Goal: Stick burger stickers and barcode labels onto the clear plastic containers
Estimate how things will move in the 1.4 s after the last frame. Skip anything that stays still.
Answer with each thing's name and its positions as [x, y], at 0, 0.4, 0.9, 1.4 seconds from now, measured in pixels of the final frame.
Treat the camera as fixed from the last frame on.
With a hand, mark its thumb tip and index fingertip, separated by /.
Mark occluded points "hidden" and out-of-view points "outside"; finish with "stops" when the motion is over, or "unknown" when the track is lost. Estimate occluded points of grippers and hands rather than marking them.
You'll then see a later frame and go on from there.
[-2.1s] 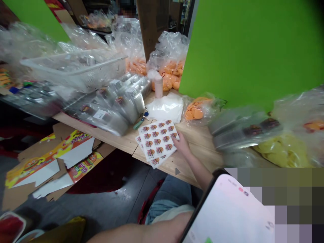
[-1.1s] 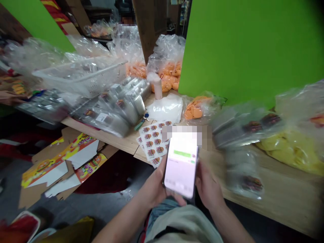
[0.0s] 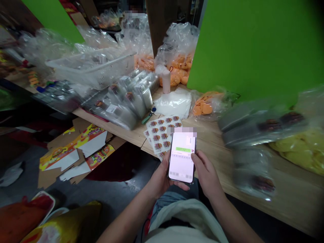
left hand: [165, 157]/[178, 148] [165, 153]/[181, 150] [169, 155]/[184, 153] [169, 157]/[188, 159]
right hand: [192, 154]/[188, 156] [194, 158]/[187, 155] [189, 162]/[188, 153] [189, 166]/[186, 154]

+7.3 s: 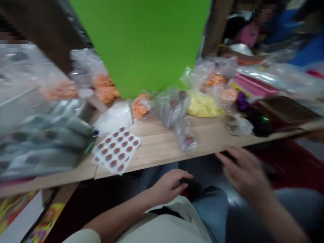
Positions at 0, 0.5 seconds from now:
left hand: [186, 188]/[193, 179] [108, 150]/[104, 145]

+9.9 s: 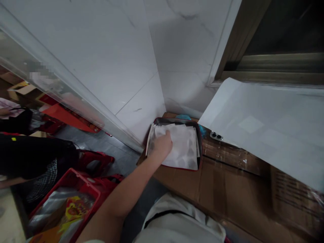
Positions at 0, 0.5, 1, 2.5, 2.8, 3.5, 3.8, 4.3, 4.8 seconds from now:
burger sticker sheets: hidden hidden hidden [174, 124] [198, 124] [179, 147] stops
large white backing sheet: hidden hidden [197, 169] [88, 194] [93, 190] [89, 200] [91, 195] [89, 198] [86, 202]
left hand: [170, 140]/[167, 134] [173, 156]/[175, 137] [144, 178]/[146, 158] [76, 212]/[80, 209] [81, 206]/[84, 203] [77, 213]/[80, 209] [80, 209]/[81, 205] [80, 211]/[81, 207] [74, 216]/[77, 214]

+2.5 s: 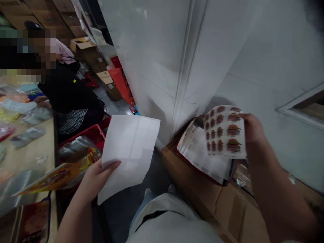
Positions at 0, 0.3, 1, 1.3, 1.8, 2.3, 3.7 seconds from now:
burger sticker sheets: [225, 132] [258, 144] [208, 154] stops
large white backing sheet: [129, 154] [131, 152] [126, 159] [129, 156] [126, 158] [125, 159] [129, 155]
left hand: [121, 163]/[119, 162] [123, 161]/[121, 159] [119, 164]/[117, 162] [122, 162]/[118, 159] [120, 164]/[117, 161] [118, 166]/[115, 165] [119, 160]/[122, 154]
right hand: [239, 115]/[224, 116] [271, 118]/[264, 125] [192, 134]/[195, 137] [192, 133]/[193, 135] [218, 131]/[214, 131] [186, 131]/[189, 133] unknown

